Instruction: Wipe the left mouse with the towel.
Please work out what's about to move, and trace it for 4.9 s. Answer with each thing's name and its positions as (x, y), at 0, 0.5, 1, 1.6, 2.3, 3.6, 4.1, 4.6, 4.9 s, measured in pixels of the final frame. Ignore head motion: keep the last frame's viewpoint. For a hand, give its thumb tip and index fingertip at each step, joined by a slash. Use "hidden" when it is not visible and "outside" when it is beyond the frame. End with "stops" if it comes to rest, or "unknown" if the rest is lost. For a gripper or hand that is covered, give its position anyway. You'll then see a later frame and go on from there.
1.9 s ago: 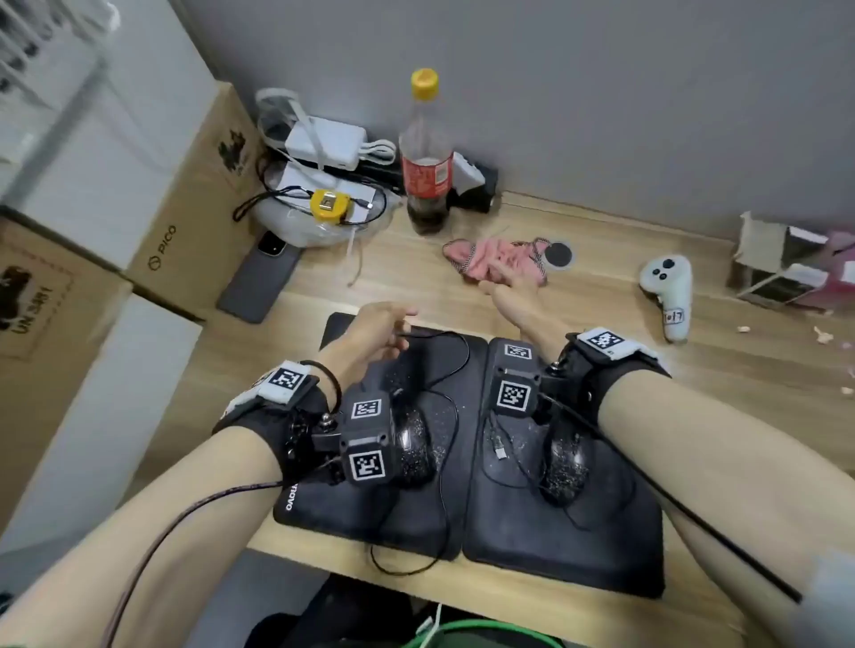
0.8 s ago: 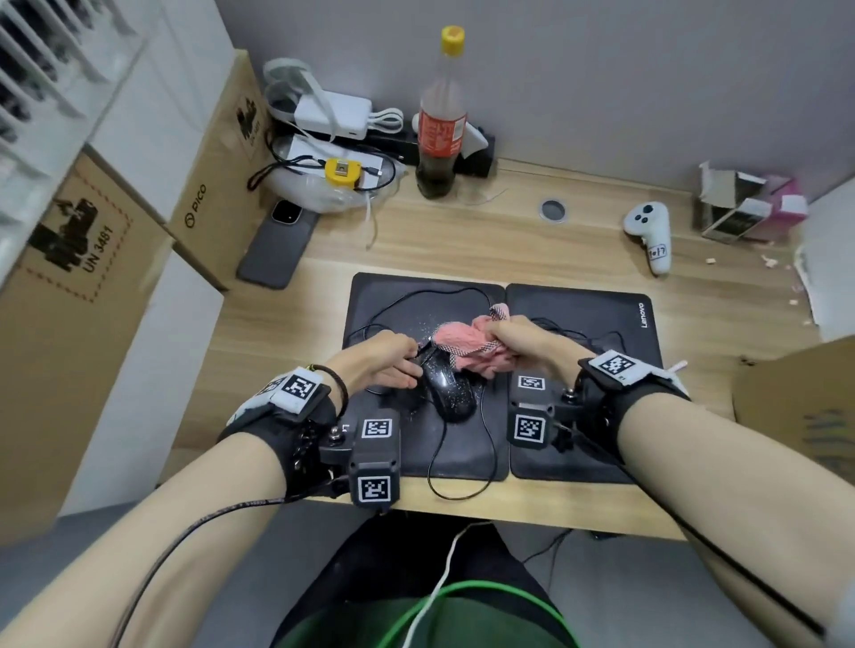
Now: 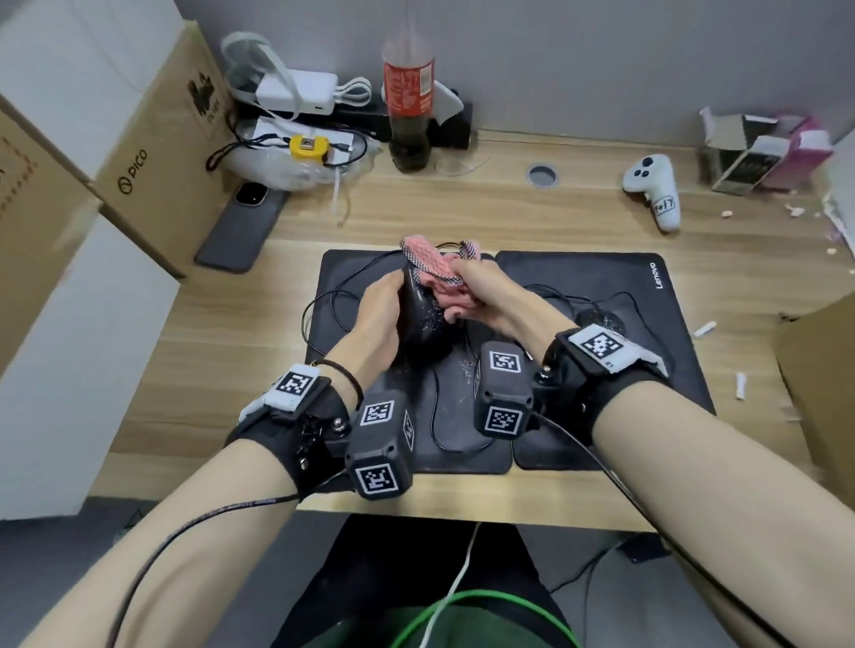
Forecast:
pink towel: (438, 267) (400, 211) (426, 240) (445, 214) (432, 222) (421, 237) (370, 245) (459, 234) (375, 270)
black wired mouse: (421, 315) (409, 267) (415, 291) (434, 288) (414, 282) (404, 266) (384, 283) (412, 258) (383, 276)
left hand: (409, 276)/(432, 275) (404, 231)/(436, 240) (413, 271)/(439, 284) (437, 264)/(448, 293) (415, 254)/(437, 271) (394, 239)/(425, 250) (384, 265)/(395, 257) (410, 230)/(438, 249) (369, 234)/(392, 243)
right hand: (445, 274)/(430, 279) (404, 238)/(394, 207) (417, 263)/(421, 239) (436, 232)/(428, 218) (417, 250)/(423, 219) (410, 279)/(394, 239) (381, 284)/(371, 228) (433, 243)/(438, 226) (379, 264)/(365, 242)

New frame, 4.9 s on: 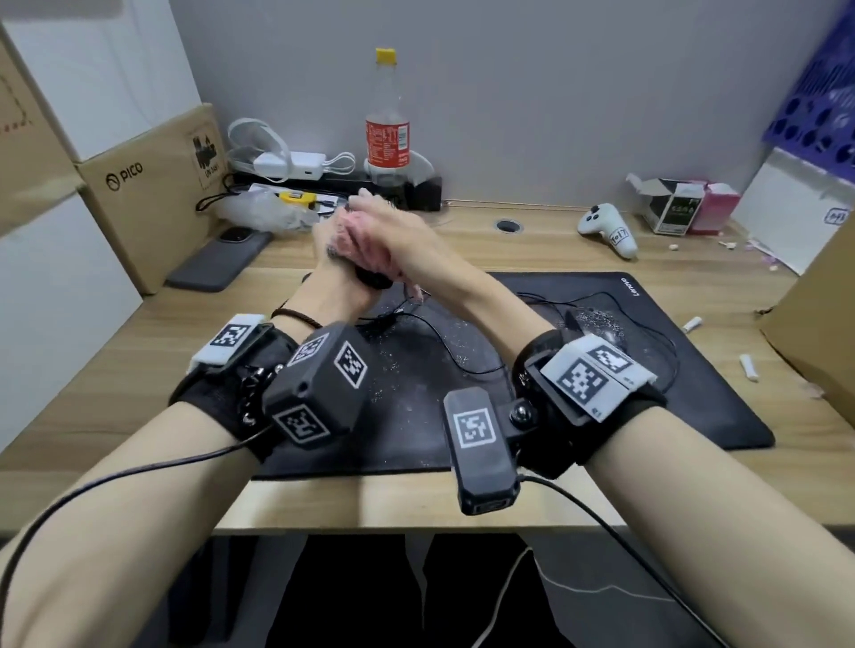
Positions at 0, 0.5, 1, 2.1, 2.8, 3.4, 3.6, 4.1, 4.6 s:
pink towel: (361, 240) (397, 205) (367, 226) (353, 257) (352, 258) (389, 251) (408, 211) (408, 237) (377, 242)
black wired mouse: (367, 265) (390, 261) (349, 241) (359, 280) (357, 287) (375, 285) (397, 275) (390, 282) (373, 280)
left hand: (355, 209)/(379, 209) (389, 210)/(428, 211) (350, 189)/(381, 203) (340, 224)/(357, 233) (374, 246)/(362, 241) (367, 242)/(391, 242) (399, 235)/(422, 247) (395, 242)/(410, 249) (366, 224)/(388, 237)
right hand: (366, 218)/(352, 211) (397, 189)/(419, 208) (369, 231)/(354, 196) (373, 260)/(350, 251) (359, 267)/(343, 258) (395, 263)/(382, 252) (417, 223)/(400, 209) (406, 247)/(401, 236) (377, 249)/(370, 241)

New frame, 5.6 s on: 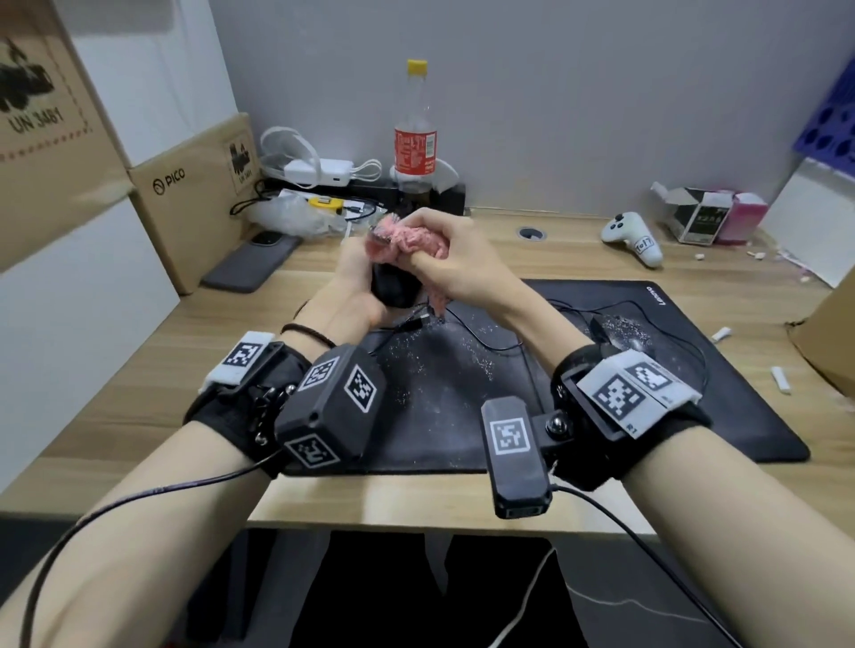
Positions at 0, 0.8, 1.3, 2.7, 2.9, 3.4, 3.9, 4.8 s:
pink towel: (407, 242) (413, 207) (408, 207) (416, 281) (436, 248) (430, 214) (421, 263) (456, 221)
black wired mouse: (394, 281) (401, 257) (404, 251) (379, 262) (407, 268) (413, 264) (395, 234) (432, 273)
left hand: (399, 230)/(423, 238) (398, 217)/(424, 224) (398, 204)/(421, 213) (371, 231)/(398, 243) (407, 229)/(432, 244) (408, 215)/(433, 232) (387, 211)/(426, 237) (439, 247)/(419, 232)
right hand: (402, 255)/(394, 240) (411, 215)/(402, 201) (414, 219)/(398, 203) (415, 281)/(407, 270) (427, 237)/(430, 236) (427, 231)/(426, 215) (413, 282)/(413, 263) (441, 221)/(454, 213)

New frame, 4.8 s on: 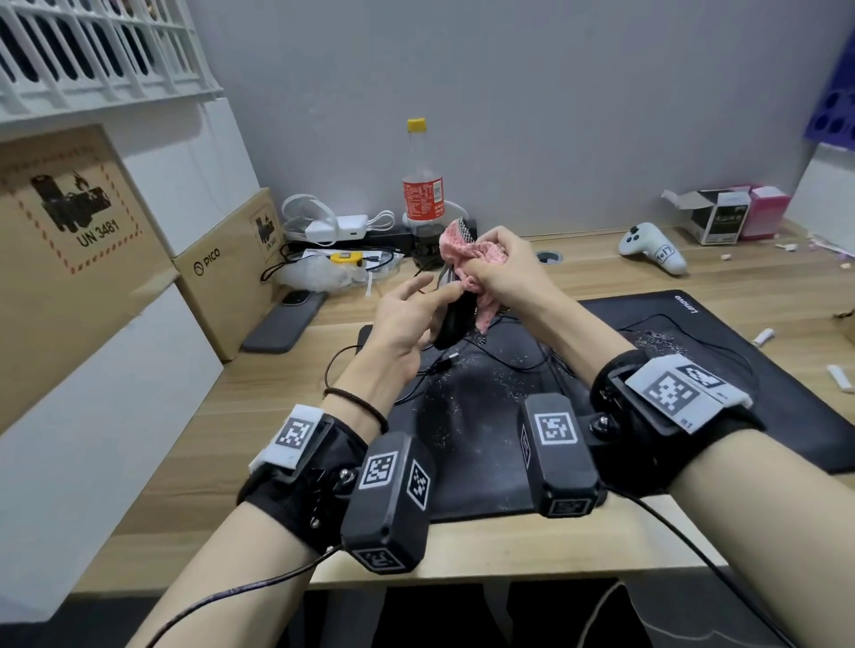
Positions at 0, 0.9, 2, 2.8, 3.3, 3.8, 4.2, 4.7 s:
pink towel: (472, 262) (478, 276) (496, 218) (461, 234) (451, 288) (415, 264) (427, 245) (401, 258)
black wired mouse: (456, 313) (434, 297) (429, 270) (411, 276) (417, 299) (436, 310) (424, 300) (404, 309)
left hand: (459, 288)/(437, 275) (447, 283)/(414, 258) (427, 252)/(435, 247) (396, 263)/(422, 253) (404, 275)/(435, 270) (427, 277)/(450, 269) (410, 270)/(433, 263) (392, 274)/(420, 267)
right hand: (458, 264)/(469, 254) (472, 273)/(465, 264) (490, 211)/(503, 197) (459, 227)/(452, 221) (442, 296)/(441, 276) (429, 276)/(416, 251) (453, 262)/(430, 231) (415, 279)/(404, 252)

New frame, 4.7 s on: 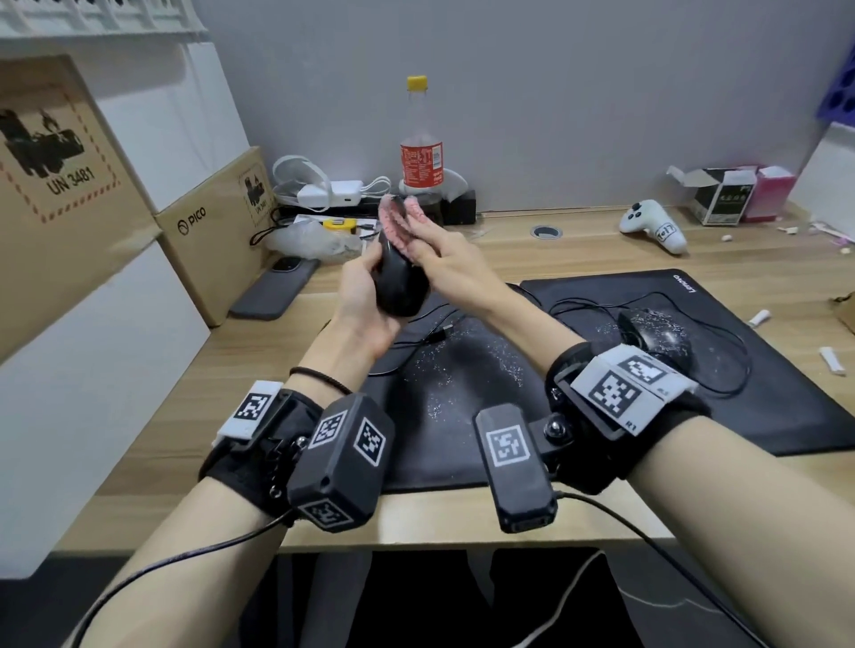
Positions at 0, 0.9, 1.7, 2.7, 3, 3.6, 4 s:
pink towel: (397, 223) (423, 224) (407, 238) (414, 271) (421, 267) (442, 291) (435, 307)
black wired mouse: (398, 277) (405, 259) (394, 284) (390, 275) (404, 290) (408, 283) (393, 281)
left hand: (386, 240)/(416, 233) (406, 224)/(422, 222) (399, 240)/(418, 237) (399, 242)/(411, 246) (416, 255)/(422, 257) (413, 259)/(423, 269) (397, 254)/(412, 264)
right hand: (411, 246)/(400, 217) (429, 243)/(398, 232) (419, 258)/(399, 228) (419, 281)/(402, 256) (429, 291)/(400, 274) (461, 304)/(427, 297) (456, 318)/(413, 307)

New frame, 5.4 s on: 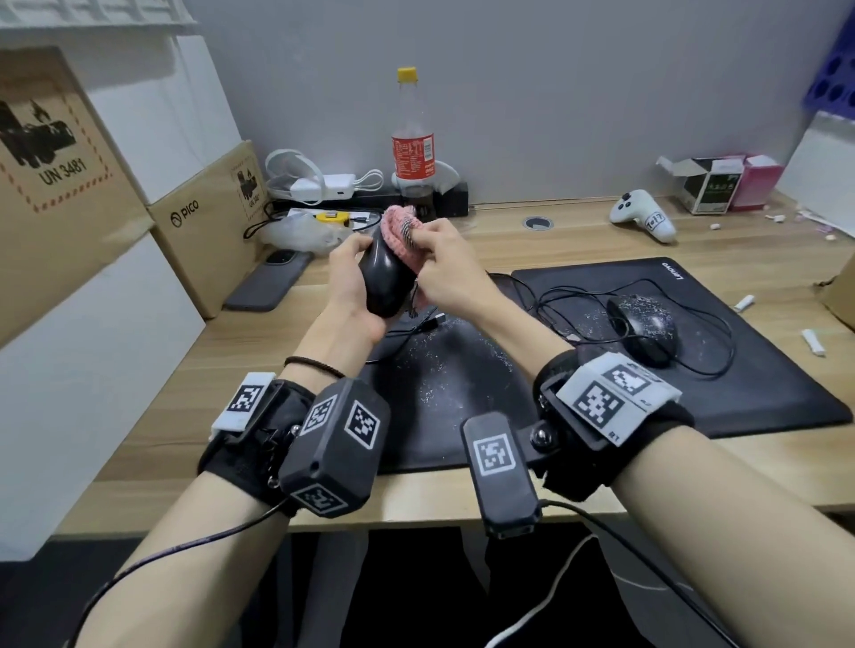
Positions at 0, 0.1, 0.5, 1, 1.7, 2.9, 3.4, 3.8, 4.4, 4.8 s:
pink towel: (401, 235) (396, 244) (410, 229) (407, 282) (427, 227) (454, 234) (452, 245) (459, 236) (416, 313) (411, 269)
black wired mouse: (385, 275) (384, 280) (381, 272) (374, 269) (422, 291) (428, 293) (428, 294) (425, 283) (363, 260) (377, 279)
left hand: (383, 240)/(405, 245) (378, 245)/(403, 248) (376, 243)/(396, 248) (368, 240)/(403, 242) (423, 250)/(398, 249) (432, 281)/(421, 251) (437, 273)/(431, 253) (426, 271)/(417, 248) (344, 244)/(370, 235) (363, 239)/(391, 249)
right hand: (429, 266)/(405, 246) (428, 271)/(400, 253) (429, 253)/(400, 233) (418, 292)/(392, 291) (418, 239)/(416, 231) (436, 222)/(446, 228) (452, 237)/(441, 231) (460, 215)/(458, 212) (390, 302)/(397, 309) (399, 259)/(395, 252)

